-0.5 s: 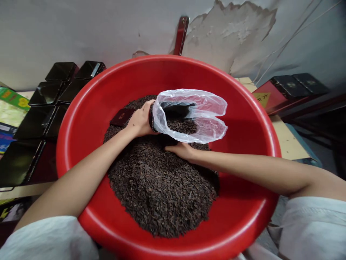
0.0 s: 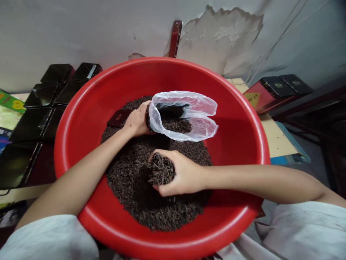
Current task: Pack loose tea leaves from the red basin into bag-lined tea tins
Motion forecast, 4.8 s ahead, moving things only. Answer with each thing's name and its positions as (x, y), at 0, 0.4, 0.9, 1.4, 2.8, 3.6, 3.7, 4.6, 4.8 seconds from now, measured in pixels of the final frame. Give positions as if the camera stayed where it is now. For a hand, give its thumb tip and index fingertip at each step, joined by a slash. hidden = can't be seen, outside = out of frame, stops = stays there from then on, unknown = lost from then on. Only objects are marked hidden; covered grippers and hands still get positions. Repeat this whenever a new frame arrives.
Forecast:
red tea tin with clear bag liner: (170, 121) (170, 119) (170, 117) (168, 119) (163, 107) (166, 116) (166, 115) (168, 117) (168, 118)
handful of dark tea leaves: (161, 170) (189, 135) (198, 76) (191, 90) hidden hidden hidden hidden hidden
right hand: (155, 189)/(154, 172) (166, 161)/(166, 135) (166, 93)/(177, 78) (168, 107)/(173, 88) (146, 157)/(151, 132) (161, 202)/(141, 183) (160, 203)/(143, 188) (149, 163)/(150, 162) (156, 175)/(151, 167)

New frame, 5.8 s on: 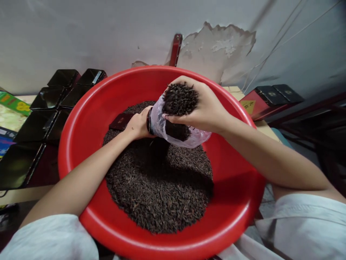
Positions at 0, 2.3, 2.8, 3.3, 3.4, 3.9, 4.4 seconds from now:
handful of dark tea leaves: hidden hidden hidden hidden hidden (177, 162) (185, 102)

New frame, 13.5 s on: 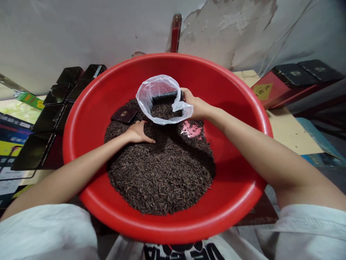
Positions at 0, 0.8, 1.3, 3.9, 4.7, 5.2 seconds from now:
red tea tin with clear bag liner: (165, 108) (165, 111) hidden (152, 112) (150, 102) (151, 104)
handful of dark tea leaves: hidden (147, 108) (171, 98) hidden hidden hidden
handful of dark tea leaves: hidden hidden hidden hidden (179, 141) (166, 115)
left hand: (155, 143)/(149, 123) (159, 124)/(157, 115) (170, 112)/(174, 93) (151, 129)/(137, 102) (149, 122)/(134, 99) (150, 122)/(135, 101)

